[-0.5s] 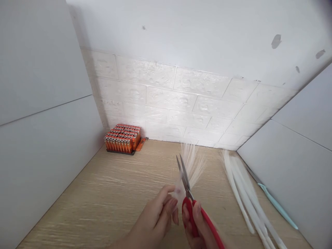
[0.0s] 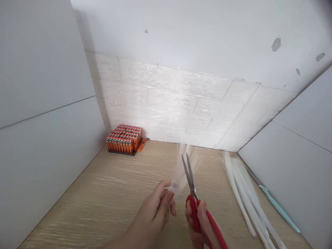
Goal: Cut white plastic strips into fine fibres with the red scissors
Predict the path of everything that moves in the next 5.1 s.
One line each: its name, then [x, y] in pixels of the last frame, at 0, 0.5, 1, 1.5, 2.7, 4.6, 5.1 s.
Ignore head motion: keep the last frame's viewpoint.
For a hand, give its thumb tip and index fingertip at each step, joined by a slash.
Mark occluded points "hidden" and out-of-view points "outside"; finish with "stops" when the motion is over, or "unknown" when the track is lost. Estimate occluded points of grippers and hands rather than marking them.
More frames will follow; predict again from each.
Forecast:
red-handled scissors: [195, 197] [196, 196] [197, 197] [197, 193] hidden [206, 184] [213, 177]
frayed white plastic strip: [175, 185] [178, 187] [176, 185] [184, 193] [179, 189] [171, 174] [196, 188]
left hand: [176, 192]/[177, 190] [175, 195]/[177, 185] [173, 193]/[176, 183] [177, 202]/[184, 191] [176, 196]/[179, 188] [168, 184]/[171, 193] [181, 204]/[193, 190]

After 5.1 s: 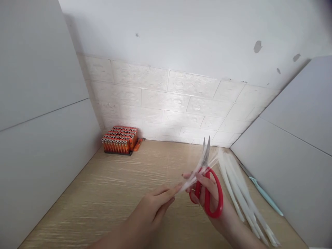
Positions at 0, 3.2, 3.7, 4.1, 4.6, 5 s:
red-handled scissors: [204, 172] [187, 195] [184, 196] [182, 198] [181, 197] [186, 193]
frayed white plastic strip: [189, 183] [161, 176] [160, 174] [167, 182] [167, 182] [164, 178]
left hand: [175, 198]/[186, 184] [166, 180]/[161, 177] [165, 178]/[162, 176] [174, 189]/[169, 186] [174, 189]/[167, 185] [169, 183]/[164, 181]
right hand: [195, 174]/[189, 175] [180, 205]/[176, 218] unknown

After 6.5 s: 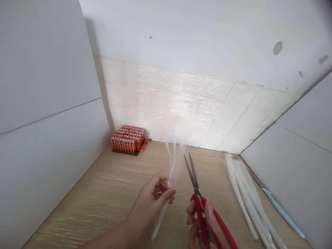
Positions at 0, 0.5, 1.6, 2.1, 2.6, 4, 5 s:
red-handled scissors: [198, 195] [194, 199] [191, 198] [197, 196] [194, 194] [196, 192] [196, 191]
frayed white plastic strip: [171, 181] [172, 181] [177, 189] [173, 184] [180, 190] [184, 196] [183, 196]
left hand: [177, 189]/[171, 184] [177, 189]/[171, 185] [183, 201]/[178, 194] [179, 191]/[173, 186] [184, 202]/[180, 196] [189, 210]/[183, 207] [187, 209]/[181, 204]
right hand: [190, 205]/[184, 211] [190, 208]/[182, 228] [187, 202]/[180, 226] [192, 203]/[187, 215] [186, 202]/[183, 214] [190, 204]/[186, 213] [192, 204]/[188, 213]

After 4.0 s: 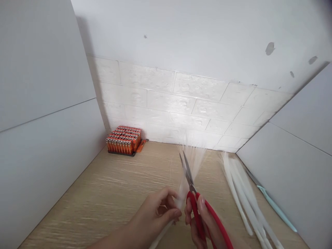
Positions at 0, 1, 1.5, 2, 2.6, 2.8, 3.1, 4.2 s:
red-handled scissors: [193, 192] [193, 191] [194, 190] [204, 185] [198, 187] [195, 188] [204, 183] [204, 182]
frayed white plastic strip: [181, 196] [180, 197] [180, 197] [174, 190] [181, 198] [180, 197] [175, 192] [171, 189]
left hand: [185, 211]/[180, 207] [184, 209]/[178, 205] [183, 211]/[178, 208] [178, 199]/[174, 193] [183, 211]/[178, 210] [183, 212]/[178, 208] [179, 203]/[175, 198] [177, 194]/[170, 188]
right hand: [187, 204]/[183, 214] [189, 204]/[186, 213] [186, 198]/[183, 206] [195, 193]/[189, 200] unknown

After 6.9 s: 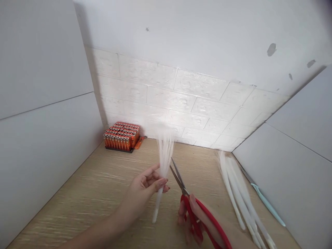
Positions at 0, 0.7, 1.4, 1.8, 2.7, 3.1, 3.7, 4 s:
red-handled scissors: [186, 195] [181, 201] [186, 196] [185, 200] [182, 199] [189, 191] [187, 196] [189, 195]
left hand: [167, 178]/[161, 166] [172, 184]/[167, 177] [170, 181]/[163, 174] [166, 175]/[159, 171] [174, 187]/[167, 179] [171, 183]/[164, 178] [173, 187]/[167, 181] [171, 183]/[165, 179]
right hand: [185, 203]/[180, 213] [181, 208]/[173, 232] [185, 200]/[177, 219] [190, 203]/[176, 226] [182, 205]/[175, 229] [182, 199]/[179, 213] [180, 207]/[178, 218] [183, 207]/[180, 217]

